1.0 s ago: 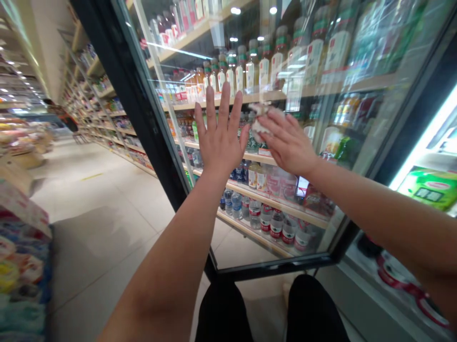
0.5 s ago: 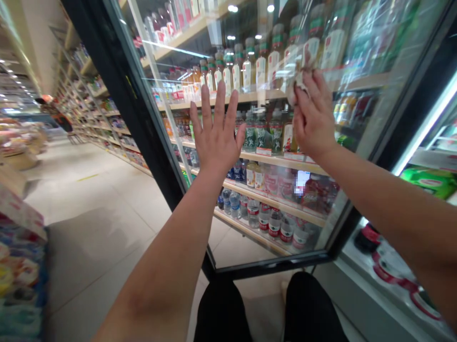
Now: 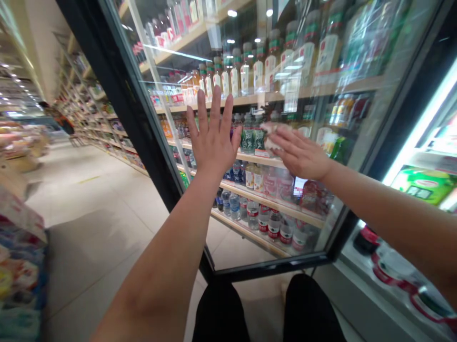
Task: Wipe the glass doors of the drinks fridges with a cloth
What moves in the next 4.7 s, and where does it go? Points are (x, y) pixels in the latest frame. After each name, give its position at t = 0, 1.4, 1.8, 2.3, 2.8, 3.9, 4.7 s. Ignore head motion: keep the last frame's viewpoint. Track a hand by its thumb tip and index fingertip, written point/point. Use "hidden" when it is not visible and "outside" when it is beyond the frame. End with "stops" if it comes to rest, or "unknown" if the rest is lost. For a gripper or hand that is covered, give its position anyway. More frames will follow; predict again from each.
crumpled white cloth: (273, 136) (265, 143) (235, 119) outside outside hidden hidden
left hand: (243, 129)/(234, 95) (240, 130)/(234, 97) (213, 49)/outside (206, 40)/outside (211, 44)/outside (224, 3)/outside unknown
right hand: (287, 150)/(276, 139) (280, 151)/(266, 142) (249, 132)/(231, 120) (263, 53)/(254, 17) (280, 17)/outside unknown

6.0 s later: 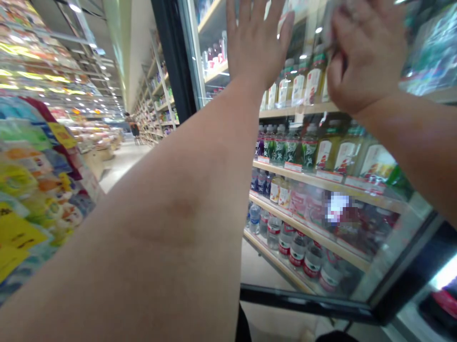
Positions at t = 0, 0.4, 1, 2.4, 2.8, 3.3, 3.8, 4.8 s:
crumpled white cloth: (336, 17) (339, 24) (309, 19) (294, 59) (301, 53) (332, 39) (299, 59) (304, 56)
left hand: (282, 19)/outside (286, 18)/outside (282, 24)/outside (286, 17)/outside (285, 19)/outside (286, 19)/outside (289, 17)/outside (285, 29)/outside
right hand: (329, 60)/(330, 16) (330, 68)/(329, 28) (308, 65)/(295, 35) (297, 91)/(285, 72) (304, 86)/(293, 70) (317, 77)/(314, 47) (303, 88)/(289, 75) (309, 88)/(293, 73)

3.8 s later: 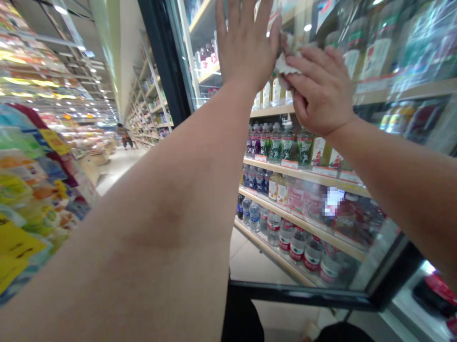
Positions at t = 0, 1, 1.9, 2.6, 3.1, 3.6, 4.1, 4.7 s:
crumpled white cloth: (287, 61) (292, 57) (353, 55) (343, 102) (347, 136) (293, 107) (282, 114) (292, 96)
left hand: (276, 19)/outside (272, 31)/outside (270, 125)/(271, 93) (270, 125)/(270, 93) (269, 125)/(269, 93) (280, 139)/(288, 108) (299, 143)/(296, 130) (278, 122)/(297, 94)
right hand: (292, 89)/(279, 76) (298, 88)/(283, 74) (326, 105)/(325, 72) (332, 135)/(326, 111) (343, 152)/(333, 141) (292, 131)/(307, 87) (330, 125)/(335, 96) (332, 128)/(335, 98)

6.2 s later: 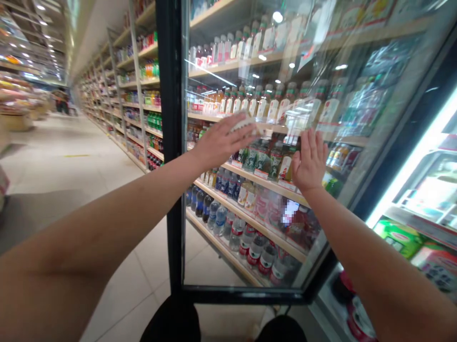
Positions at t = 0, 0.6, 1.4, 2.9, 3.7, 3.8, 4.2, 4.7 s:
crumpled white cloth: (244, 127) (247, 125) (234, 108) (264, 145) (254, 103) (241, 77) (248, 87) (263, 139)
left hand: (239, 142)/(257, 137) (241, 140)/(259, 128) (240, 126)/(256, 118) (245, 165)/(263, 158) (248, 129)/(266, 114) (241, 119)/(257, 98) (240, 124)/(254, 102) (255, 149)/(270, 139)
right hand: (297, 154)/(302, 132) (297, 154)/(303, 133) (297, 155)/(302, 133) (296, 144)/(305, 120) (298, 102)/(307, 76) (297, 103)/(306, 77) stops

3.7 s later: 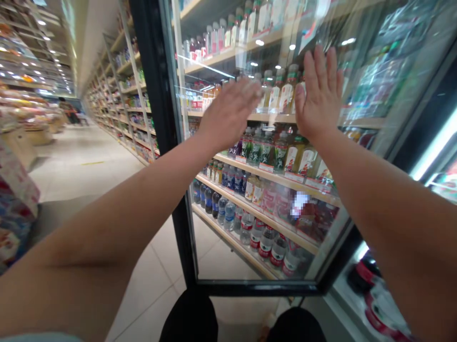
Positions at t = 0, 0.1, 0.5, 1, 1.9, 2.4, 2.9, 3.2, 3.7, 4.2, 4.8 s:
crumpled white cloth: (250, 92) (232, 64) (241, 75) (263, 131) (280, 167) (273, 107) (250, 78) (267, 106) (256, 95) (266, 112) (262, 114)
left hand: (246, 121)/(264, 103) (237, 112)/(252, 86) (237, 118)/(250, 91) (255, 143)/(270, 130) (266, 168)/(282, 169) (256, 129)/(276, 120) (249, 118)/(266, 94) (255, 131)/(277, 115) (252, 126)/(266, 107) (258, 129)/(276, 102) (231, 113)/(244, 71)
right hand: (299, 85)/(308, 53) (298, 86)/(307, 54) (298, 89)/(308, 55) (299, 90)/(307, 58) (300, 90)/(308, 57) (299, 91)/(307, 60) (300, 92)/(302, 63) (301, 92)/(302, 61) (298, 97)/(301, 68) (270, 121)/(266, 83) (238, 135)/(239, 125)

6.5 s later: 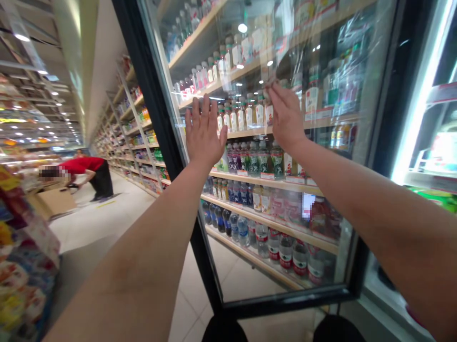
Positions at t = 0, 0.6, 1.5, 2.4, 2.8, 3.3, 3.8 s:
crumpled white cloth: (273, 87) (232, 111) (289, 87) (257, 112) (246, 105) (259, 78) (237, 105)
right hand: (271, 106)/(264, 90) (251, 131)/(232, 120) (284, 117)/(278, 92) (271, 125)/(256, 112) (255, 122)/(241, 109) (260, 105)/(251, 83) (247, 119)/(235, 103)

